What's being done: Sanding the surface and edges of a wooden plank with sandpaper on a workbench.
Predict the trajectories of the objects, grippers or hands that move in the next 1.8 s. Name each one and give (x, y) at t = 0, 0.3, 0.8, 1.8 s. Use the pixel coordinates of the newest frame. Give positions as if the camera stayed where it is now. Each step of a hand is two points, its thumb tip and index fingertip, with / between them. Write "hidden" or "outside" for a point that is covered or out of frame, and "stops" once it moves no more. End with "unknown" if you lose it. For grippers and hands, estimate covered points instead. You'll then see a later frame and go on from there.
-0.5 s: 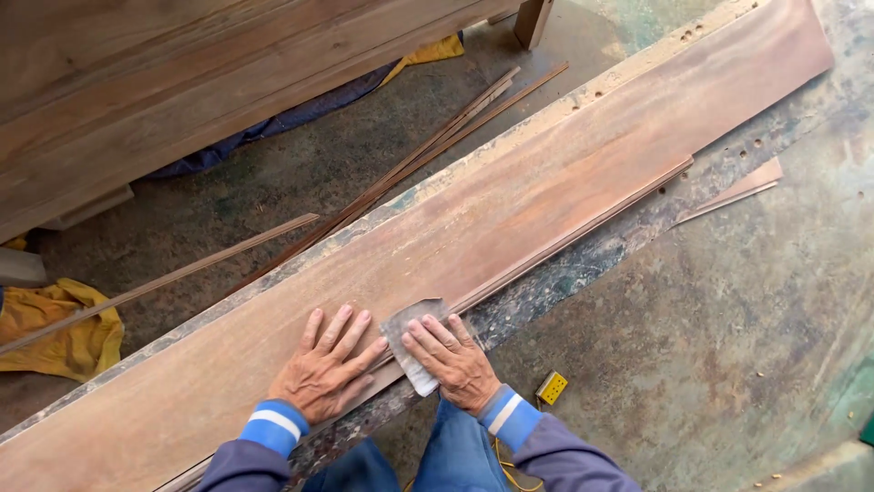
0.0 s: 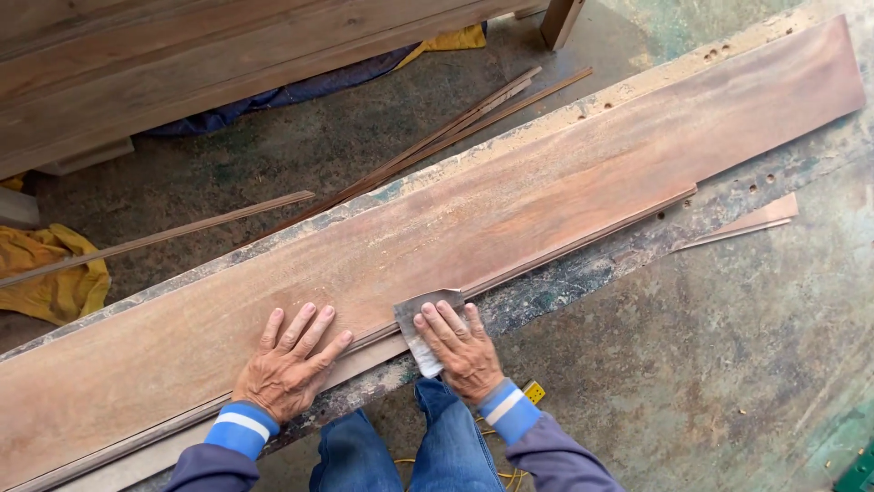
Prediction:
folded grey sandpaper: (427, 327) (474, 308) (517, 277) (422, 292)
left hand: (332, 369)/(351, 334) (333, 367)/(348, 331) (334, 370)/(342, 328) (336, 360)/(329, 317)
right hand: (451, 336)/(421, 316) (462, 325)/(450, 301) (490, 302)/(490, 273) (427, 326)/(410, 294)

